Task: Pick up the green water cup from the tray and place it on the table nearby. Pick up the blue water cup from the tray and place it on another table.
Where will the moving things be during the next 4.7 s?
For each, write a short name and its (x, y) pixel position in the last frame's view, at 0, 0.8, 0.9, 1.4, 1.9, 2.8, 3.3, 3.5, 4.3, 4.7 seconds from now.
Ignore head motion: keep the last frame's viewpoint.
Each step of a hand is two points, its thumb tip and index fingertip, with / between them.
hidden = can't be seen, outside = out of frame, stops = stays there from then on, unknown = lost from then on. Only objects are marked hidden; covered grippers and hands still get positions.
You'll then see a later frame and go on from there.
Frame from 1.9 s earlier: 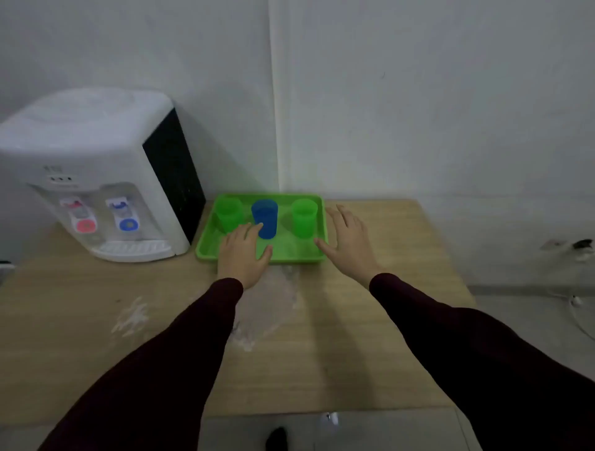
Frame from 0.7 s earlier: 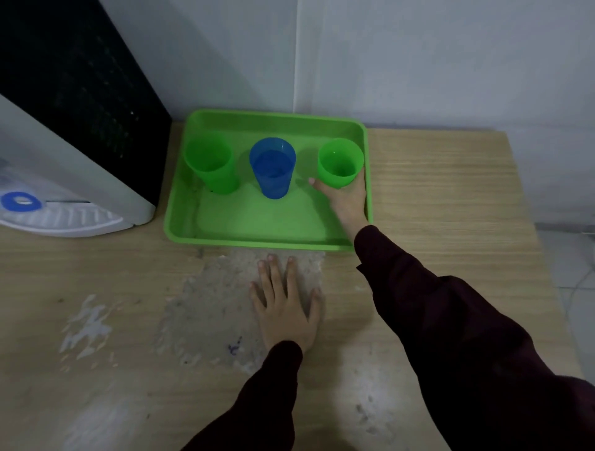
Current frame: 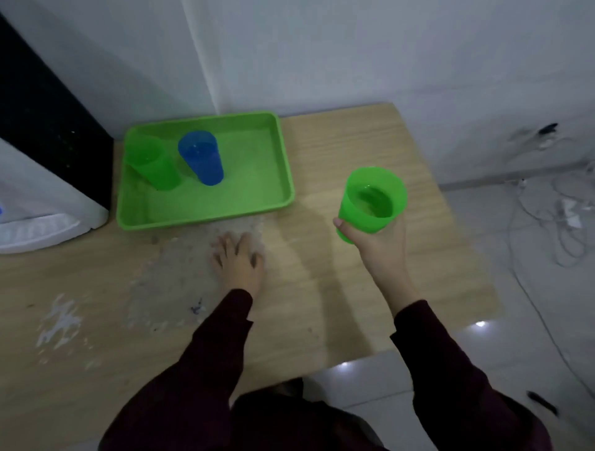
green plastic cup: (372, 203) outside outside outside outside outside outside stops
left hand: (255, 254)/(243, 235) outside outside outside outside outside outside outside outside outside
right hand: (333, 221)/(359, 201) outside outside outside outside outside outside outside outside outside

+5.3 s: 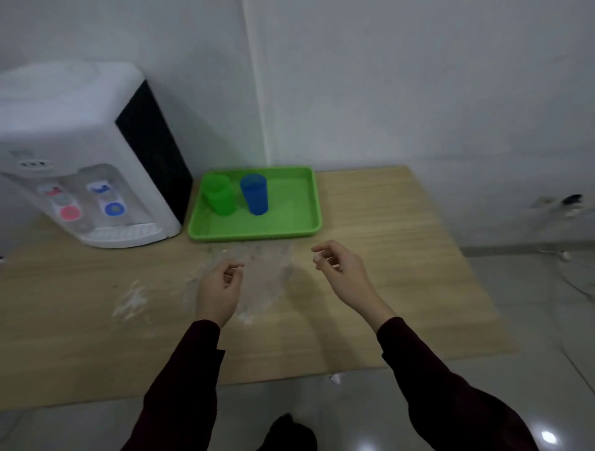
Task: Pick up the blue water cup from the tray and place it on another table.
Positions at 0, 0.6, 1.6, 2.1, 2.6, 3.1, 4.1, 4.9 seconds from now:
blue plastic cup: (255, 193) (255, 193) (294, 204) (467, 285) outside outside outside hidden
left hand: (238, 269)/(245, 268) (248, 261)/(232, 251) (248, 264)/(232, 251) (343, 269)/(344, 266) outside outside outside outside
right hand: (316, 257)/(312, 253) (254, 213)/(273, 193) (272, 217)/(286, 199) (429, 290)/(453, 270) outside outside outside unknown

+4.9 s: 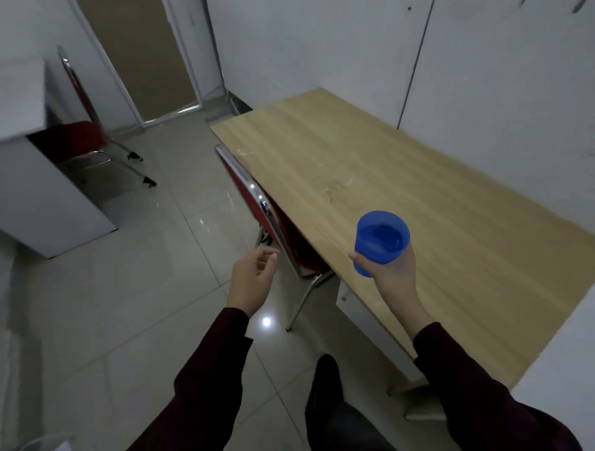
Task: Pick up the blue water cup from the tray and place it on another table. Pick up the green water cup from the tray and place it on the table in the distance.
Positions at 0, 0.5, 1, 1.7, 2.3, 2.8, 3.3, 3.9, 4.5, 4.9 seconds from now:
blue plastic cup: (380, 242) (361, 155) (338, 150) (333, 154) (333, 154) hidden hidden hidden hidden hidden
left hand: (274, 255)/(282, 257) (314, 181)/(316, 181) (323, 185)/(312, 172) (323, 186)/(312, 174) (343, 218)/(346, 218) outside unknown
right hand: (350, 251)/(375, 225) (340, 159)/(358, 150) (321, 154)/(339, 145) (327, 169)/(344, 160) (393, 245)/(394, 240) outside unknown

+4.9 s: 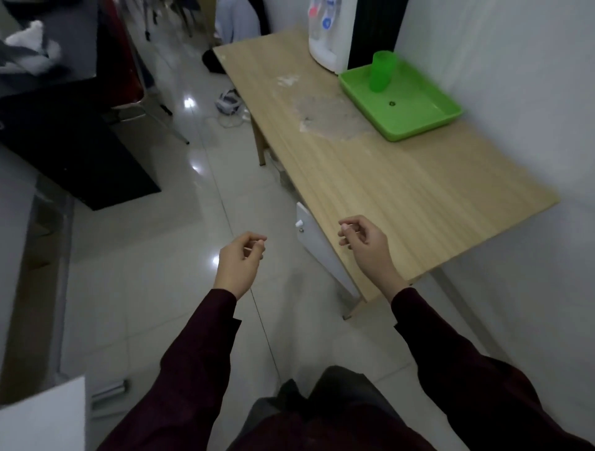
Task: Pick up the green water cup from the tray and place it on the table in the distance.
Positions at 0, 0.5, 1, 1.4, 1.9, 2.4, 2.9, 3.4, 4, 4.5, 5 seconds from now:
green plastic cup: (382, 71) (382, 71) (382, 71) (382, 71) (386, 71) (385, 69) (394, 121) (372, 294) outside outside hidden
left hand: (259, 242)/(268, 241) (289, 131)/(296, 132) (326, 105)/(327, 105) (331, 107)/(329, 101) (331, 110)/(328, 102) (330, 108)/(328, 101) (331, 114)/(334, 111) (365, 203)/(361, 210) outside outside unknown
right hand: (346, 226)/(340, 226) (347, 134)/(343, 133) (369, 95)/(369, 92) (362, 80)/(389, 80) (366, 74)/(397, 75) (364, 75)/(387, 74) (369, 123)/(398, 126) (355, 263)/(390, 302) outside outside unknown

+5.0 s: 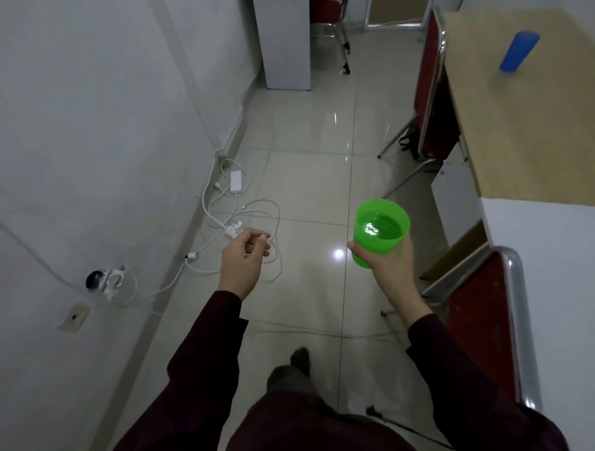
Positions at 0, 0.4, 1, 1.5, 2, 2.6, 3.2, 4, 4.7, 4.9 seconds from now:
green plastic cup: (379, 230) (375, 137) (381, 37) outside outside outside outside outside outside outside
left hand: (262, 237)/(271, 239) (287, 137)/(293, 138) (320, 40)/(325, 41) outside outside outside outside outside stops
right hand: (350, 245)/(374, 221) (353, 151)/(371, 136) (365, 51)/(378, 41) outside outside outside outside outside outside outside

